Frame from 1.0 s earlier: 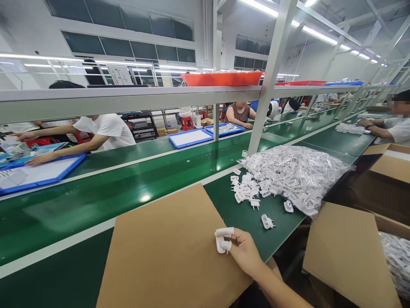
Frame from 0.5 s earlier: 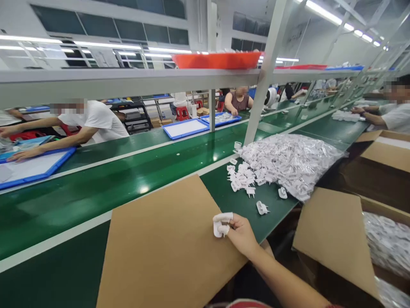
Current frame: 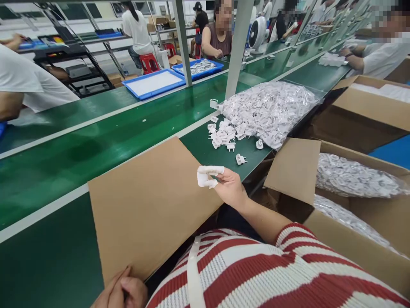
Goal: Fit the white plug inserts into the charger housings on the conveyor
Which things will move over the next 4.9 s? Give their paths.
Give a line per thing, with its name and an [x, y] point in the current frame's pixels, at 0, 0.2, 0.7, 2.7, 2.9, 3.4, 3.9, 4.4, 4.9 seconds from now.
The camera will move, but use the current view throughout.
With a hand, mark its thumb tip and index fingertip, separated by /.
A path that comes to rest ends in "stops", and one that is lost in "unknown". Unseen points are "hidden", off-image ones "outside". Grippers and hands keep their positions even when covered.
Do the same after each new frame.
white two-pin plug insert: [204, 178] [203, 180] [210, 177] [199, 182] [198, 182] [196, 180] [202, 176] [181, 200] [173, 205]
white charger housing: [214, 104] [214, 104] [214, 104] [214, 104] [214, 104] [173, 120] [173, 200] [172, 214] [172, 212]
left hand: [125, 281]/[124, 266] [123, 280]/[126, 266] [123, 277]/[129, 271] [122, 218]/[121, 216] [141, 151]/[139, 158] [172, 120]/[164, 127] [177, 191]/[171, 188] [182, 209]/[178, 201] [180, 210]/[174, 200]
right hand: [203, 184]/[202, 172] [207, 174]/[205, 164] [215, 177]/[207, 162] [200, 183]/[192, 177] [199, 183]/[192, 181] [197, 181]/[190, 178] [201, 174]/[200, 167] [185, 199]/[182, 196] [178, 205]/[169, 193]

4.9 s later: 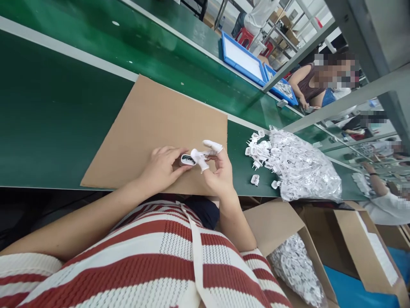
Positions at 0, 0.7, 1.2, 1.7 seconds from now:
white two-pin plug insert: [196, 156] [186, 158] [186, 157] [198, 82]
white charger housing: [188, 160] [184, 160] [187, 159] [207, 86]
left hand: [190, 164]/[189, 153] [188, 163]/[189, 150] [188, 162]/[188, 155] [204, 97]/[190, 91]
right hand: [200, 159]/[203, 144] [200, 165]/[189, 161] [195, 165]/[187, 155] [243, 174]/[248, 169]

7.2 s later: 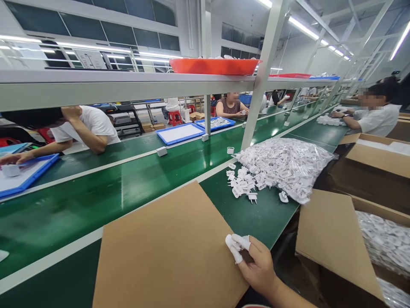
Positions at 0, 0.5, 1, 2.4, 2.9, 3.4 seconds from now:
white two-pin plug insert: [234, 245] [235, 246] [237, 242] [237, 235] [236, 239] [232, 237]
right hand: [235, 247]/[233, 238] [235, 246]/[232, 238] [239, 245]/[236, 237] [236, 238]/[235, 232] [236, 242]/[233, 232] [237, 242]/[231, 237]

